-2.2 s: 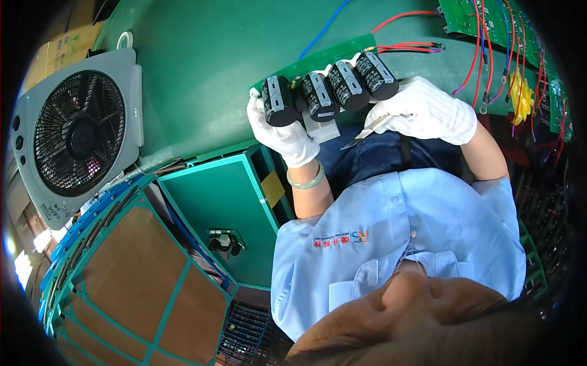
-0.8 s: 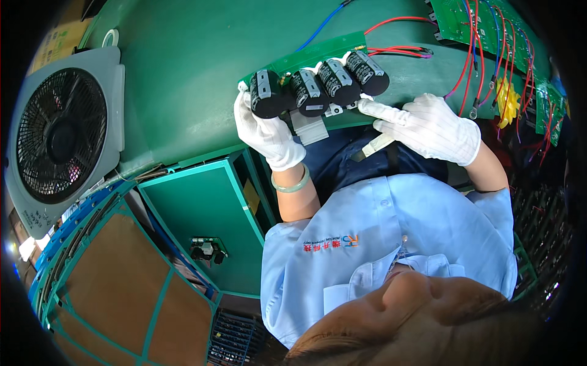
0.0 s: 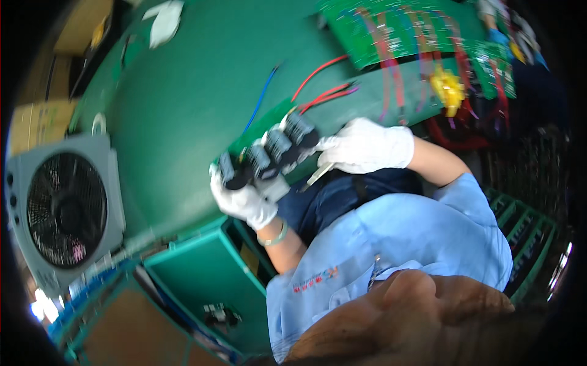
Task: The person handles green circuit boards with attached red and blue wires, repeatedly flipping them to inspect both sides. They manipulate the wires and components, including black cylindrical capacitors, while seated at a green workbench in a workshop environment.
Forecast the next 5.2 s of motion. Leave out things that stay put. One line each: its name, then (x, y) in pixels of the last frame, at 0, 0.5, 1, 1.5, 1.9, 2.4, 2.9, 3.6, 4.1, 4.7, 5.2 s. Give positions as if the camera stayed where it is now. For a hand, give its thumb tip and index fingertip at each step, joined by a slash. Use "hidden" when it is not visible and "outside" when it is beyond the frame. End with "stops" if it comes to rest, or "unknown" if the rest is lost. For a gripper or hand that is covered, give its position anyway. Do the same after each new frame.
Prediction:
green circuit board with capacitors and wires: (264, 154) (255, 143) (263, 142) (263, 142) (266, 136) (268, 138) (268, 140) (269, 142) (269, 139) (268, 139) (265, 142)
small metal utility knife: (317, 175) (333, 155) (318, 176) hidden hidden hidden hidden hidden hidden hidden hidden
yellow tape strip: hidden (276, 142) (285, 138) (285, 138) (287, 136) (288, 141) (295, 139) (297, 139) (416, 125) (450, 93) hidden
left hand: (228, 173)/(216, 162) (213, 158)/(203, 154) (314, 186)/(316, 176) (201, 176)/(180, 175) (236, 142)/(205, 126) (264, 152)/(214, 128) (269, 158)/(214, 131) (274, 159)/(219, 132) (274, 156)/(219, 129) (262, 159)/(212, 134) (269, 161)/(214, 135)
right hand: (335, 163)/(323, 159) (348, 159)/(335, 145) (334, 177)/(324, 172) (351, 140)/(334, 119) (335, 116)/(332, 100) (327, 124)/(340, 109) (327, 123)/(340, 110) (319, 132)/(342, 119) (426, 139)/(433, 138) (456, 96)/(466, 114) (412, 167)/(403, 164)

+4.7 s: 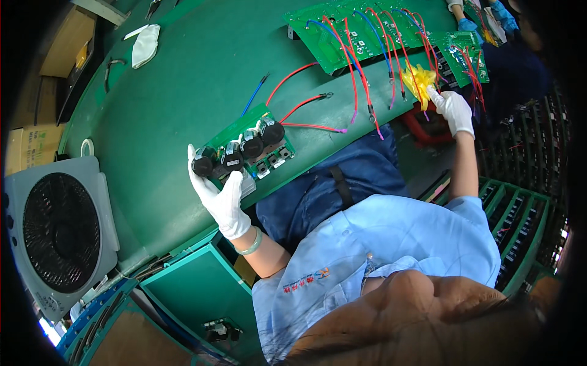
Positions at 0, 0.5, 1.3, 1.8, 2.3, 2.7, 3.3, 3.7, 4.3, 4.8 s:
small metal utility knife: hidden hidden (296, 106) (297, 109) (302, 103) (305, 102) (303, 101) (293, 96) (308, 122) (319, 143)
left hand: (241, 170)/(192, 151) (247, 172)/(194, 151) (252, 179)/(194, 156) (219, 184)/(185, 164) (223, 191)/(204, 160) (224, 185)/(201, 161) (218, 185)/(203, 155) (205, 182)/(189, 156) (199, 185)/(202, 173) (215, 178)/(208, 163)
right hand: (429, 89)/(442, 105) (387, 163)/(379, 161) (287, 122)/(276, 115) (288, 123)/(277, 117) (292, 118)/(282, 110) (294, 119)/(283, 111) (294, 116)/(281, 106) (280, 107)/(270, 95) (317, 119)/(300, 107) (310, 144)/(301, 131)

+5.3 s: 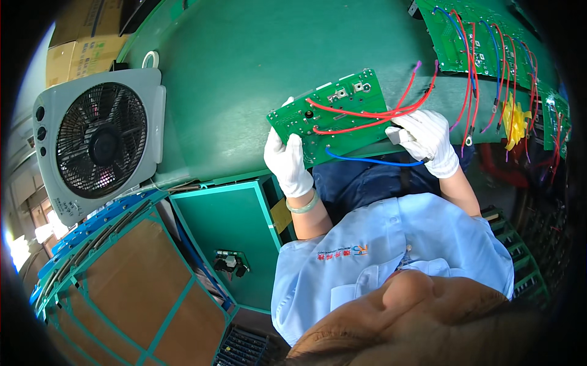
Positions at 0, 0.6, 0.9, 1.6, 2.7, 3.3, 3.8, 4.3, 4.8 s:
green circuit board with capacitors and wires: (330, 115) (334, 117) (333, 117) (332, 116) (330, 114) (330, 114) (321, 105) (323, 100) (283, 73)
left hand: (297, 132)/(287, 109) (276, 137)/(285, 105) (271, 140)/(288, 105) (246, 154)/(289, 103) (276, 130)/(281, 109) (276, 132)/(284, 109) (267, 124)/(272, 106) (292, 128)/(292, 111) (245, 97)/(247, 95)
right hand: (400, 129)/(396, 119) (403, 125)/(398, 117) (405, 124)/(399, 116) (403, 125)/(398, 115) (398, 135)/(396, 116) (398, 132)/(396, 116) (399, 129)/(399, 111) (401, 124)/(400, 106) (398, 125)/(395, 109)

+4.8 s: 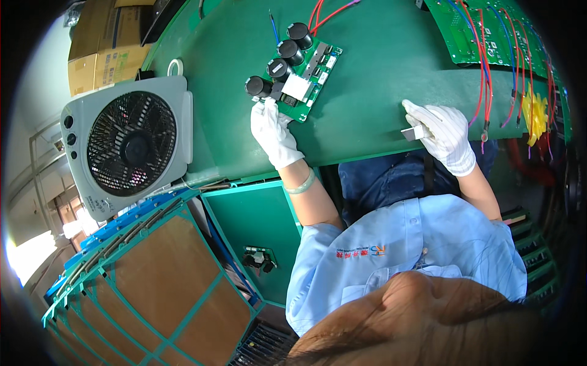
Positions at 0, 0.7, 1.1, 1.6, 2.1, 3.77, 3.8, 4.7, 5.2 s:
green circuit board with capacitors and wires: (301, 75) (323, 90) (334, 102) (335, 101) (340, 102) (339, 98) (339, 98) (338, 97) (324, 116)
small metal utility knife: (416, 133) (419, 132) (362, 109) (375, 95) (394, 81) (376, 104) (376, 105) (409, 93) (409, 81)
left hand: (266, 101)/(268, 98) (280, 103)/(282, 100) (296, 100)/(295, 94) (297, 99)/(293, 93) (293, 104)/(291, 95) (291, 100)/(286, 92) (291, 100)/(285, 93) (289, 103)/(284, 92) (278, 123)/(282, 108)
right hand: (416, 122)/(410, 106) (414, 124)/(409, 105) (359, 122)/(344, 60) (368, 109)/(344, 65) (376, 88)/(362, 51) (400, 117)/(385, 109) (400, 117)/(385, 109) (408, 106)/(409, 90) (405, 72)/(393, 58)

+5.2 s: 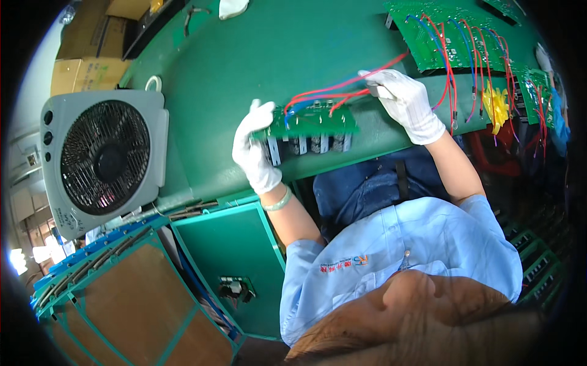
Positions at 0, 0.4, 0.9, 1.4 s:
green circuit board with capacitors and wires: (306, 126) (295, 134) (292, 126) (335, 80)
small metal utility knife: (382, 91) (386, 144) (365, 195) (395, 190)
left hand: (262, 134)/(266, 119) (242, 145)/(236, 130) (262, 143)/(260, 130) (343, 96)/(304, 70)
right hand: (378, 84)/(367, 72) (378, 138)/(365, 125) (358, 188)/(341, 174) (409, 176)/(399, 151)

